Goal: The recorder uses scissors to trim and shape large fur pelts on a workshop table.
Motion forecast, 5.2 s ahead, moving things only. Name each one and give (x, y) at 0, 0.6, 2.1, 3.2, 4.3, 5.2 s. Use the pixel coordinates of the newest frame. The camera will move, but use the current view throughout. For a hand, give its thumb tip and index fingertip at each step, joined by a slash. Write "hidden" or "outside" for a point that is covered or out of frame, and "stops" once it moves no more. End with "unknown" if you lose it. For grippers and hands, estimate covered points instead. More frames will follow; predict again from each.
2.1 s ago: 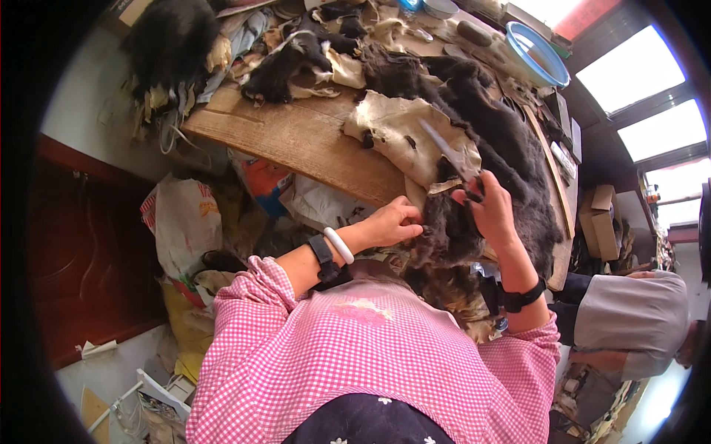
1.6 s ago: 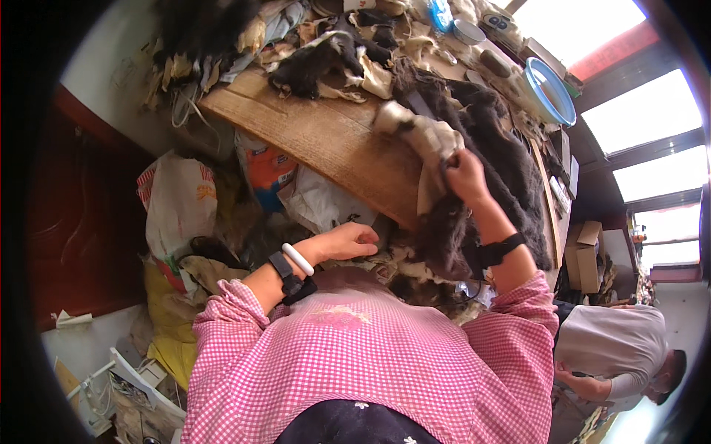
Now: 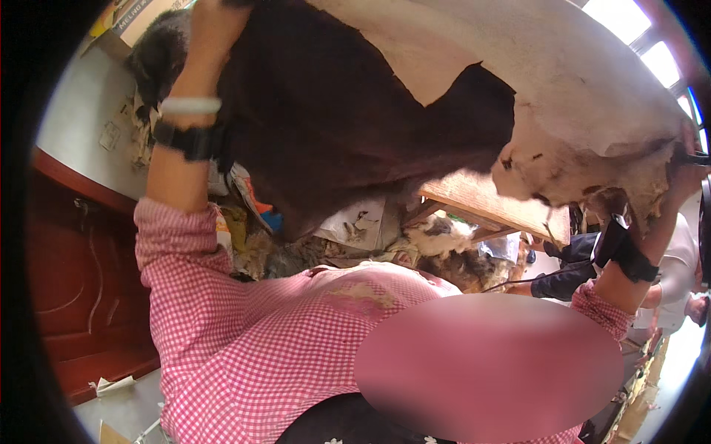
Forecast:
black-handled scissors: (689, 158) (521, 194) (505, 230) (479, 260) (464, 274) (451, 274)
large dark fur pelt: (411, 105) (387, 136) (402, 152) (419, 158) (429, 168) (427, 165)
left hand: outside (307, 135)/(288, 119) (370, 188)/(370, 180) (434, 196)/(438, 202) (446, 222)/(448, 221) (446, 223)/(448, 224)
right hand: (671, 138)/(675, 115) (524, 210)/(530, 208) (498, 236)/(507, 235) (469, 267)/(477, 271) (461, 290)/(456, 285) (461, 279)/(435, 283)

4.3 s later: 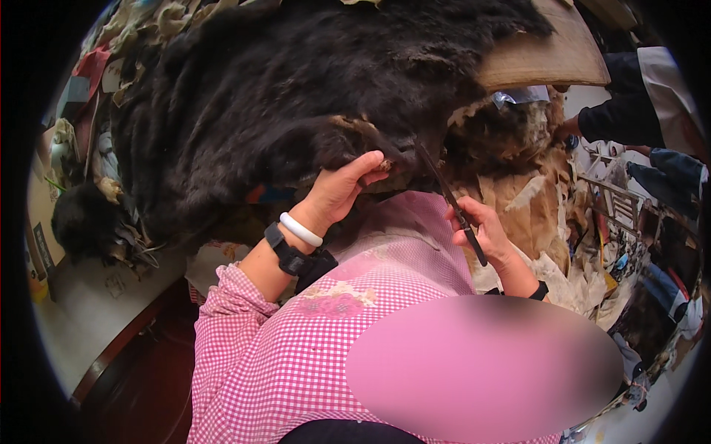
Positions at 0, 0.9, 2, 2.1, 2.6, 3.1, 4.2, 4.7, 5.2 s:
black-handled scissors: (453, 205) (434, 212) (441, 220) (443, 223) (443, 222) (414, 183) (430, 199) (428, 202) (404, 179)
large dark fur pelt: (306, 100) (299, 100) (289, 100) (291, 101) (291, 102) (299, 87) (279, 93) stops
left hand: (379, 155)/(386, 146) (381, 156)/(386, 152) (393, 165)/(391, 171) (393, 169)/(391, 173) (393, 174)/(393, 172) (350, 147)/(344, 131) (341, 154)/(331, 131) stops
right hand: (449, 243)/(452, 219) (441, 231)/(425, 223) (423, 212)/(414, 209) (423, 216)/(423, 216) (409, 215)/(421, 211) (409, 200)/(427, 200) (433, 201)/(435, 225) (430, 215)/(435, 227) (393, 156)/(384, 195)

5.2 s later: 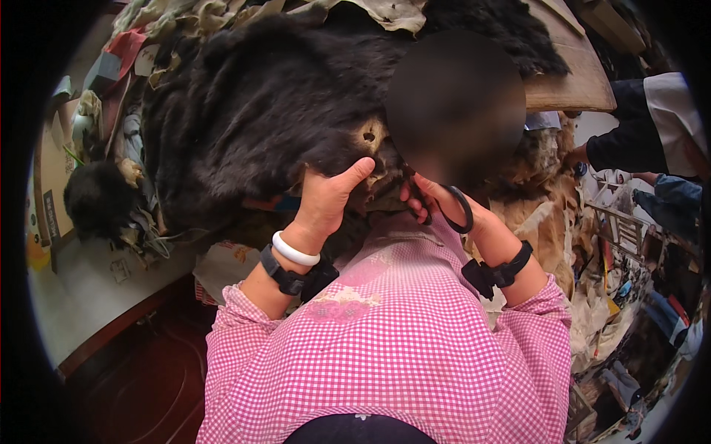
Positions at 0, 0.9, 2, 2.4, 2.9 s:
black-handled scissors: (428, 189) (409, 155) (470, 130) (414, 110) (400, 109)
large dark fur pelt: (320, 98) (326, 98) (301, 109) (297, 120) (300, 129)
left hand: (372, 161)/(365, 141) (373, 166)/(371, 144) (360, 175)/(345, 147) (362, 178)/(350, 153) (376, 185)/(365, 160)
right hand: (421, 166)/(408, 203) (410, 157)/(406, 186) (478, 130)/(501, 153) (412, 103)/(453, 130) (400, 106)/(448, 111)

